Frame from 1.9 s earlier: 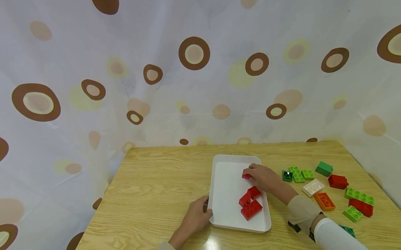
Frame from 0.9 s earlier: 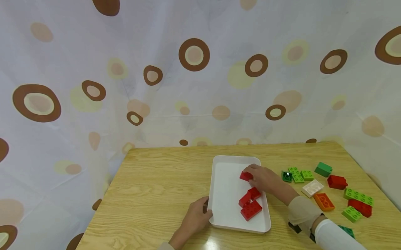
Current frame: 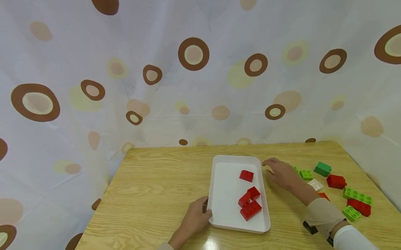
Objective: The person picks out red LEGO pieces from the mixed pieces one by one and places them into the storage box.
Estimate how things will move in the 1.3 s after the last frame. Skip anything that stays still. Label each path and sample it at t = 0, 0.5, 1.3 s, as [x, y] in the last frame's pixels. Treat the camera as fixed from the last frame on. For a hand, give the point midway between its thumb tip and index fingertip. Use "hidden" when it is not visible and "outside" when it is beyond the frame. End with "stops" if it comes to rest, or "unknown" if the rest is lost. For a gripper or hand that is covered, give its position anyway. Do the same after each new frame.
right hand: [266, 167] [285, 169] [315, 168]

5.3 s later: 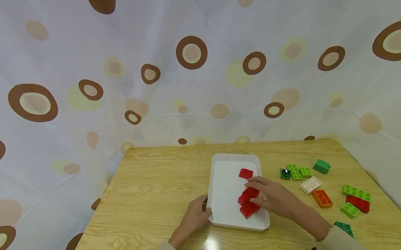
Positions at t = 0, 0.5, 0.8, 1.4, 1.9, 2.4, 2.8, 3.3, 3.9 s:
tall red LEGO brick: [251, 192] [245, 200] [242, 204] [239, 211] [236, 214] stops
right hand: [251, 191] [246, 198] [242, 201] [238, 208] [236, 213] [235, 216] [235, 216] [239, 215] [276, 194]

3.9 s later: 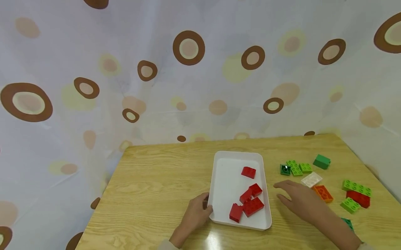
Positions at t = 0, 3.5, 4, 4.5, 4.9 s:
long red LEGO piece: [358, 199] [359, 197] [353, 190] [346, 182] [318, 176]
right hand: [276, 190] [358, 200] unknown

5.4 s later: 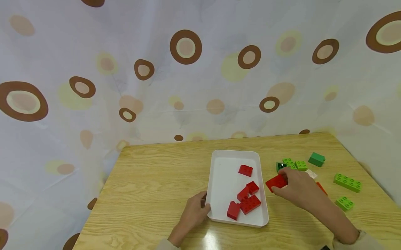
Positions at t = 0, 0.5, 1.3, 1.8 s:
long red LEGO piece: [277, 183] [252, 194] [247, 208] [248, 210]
right hand: [277, 180] [254, 194] [246, 209] [249, 210]

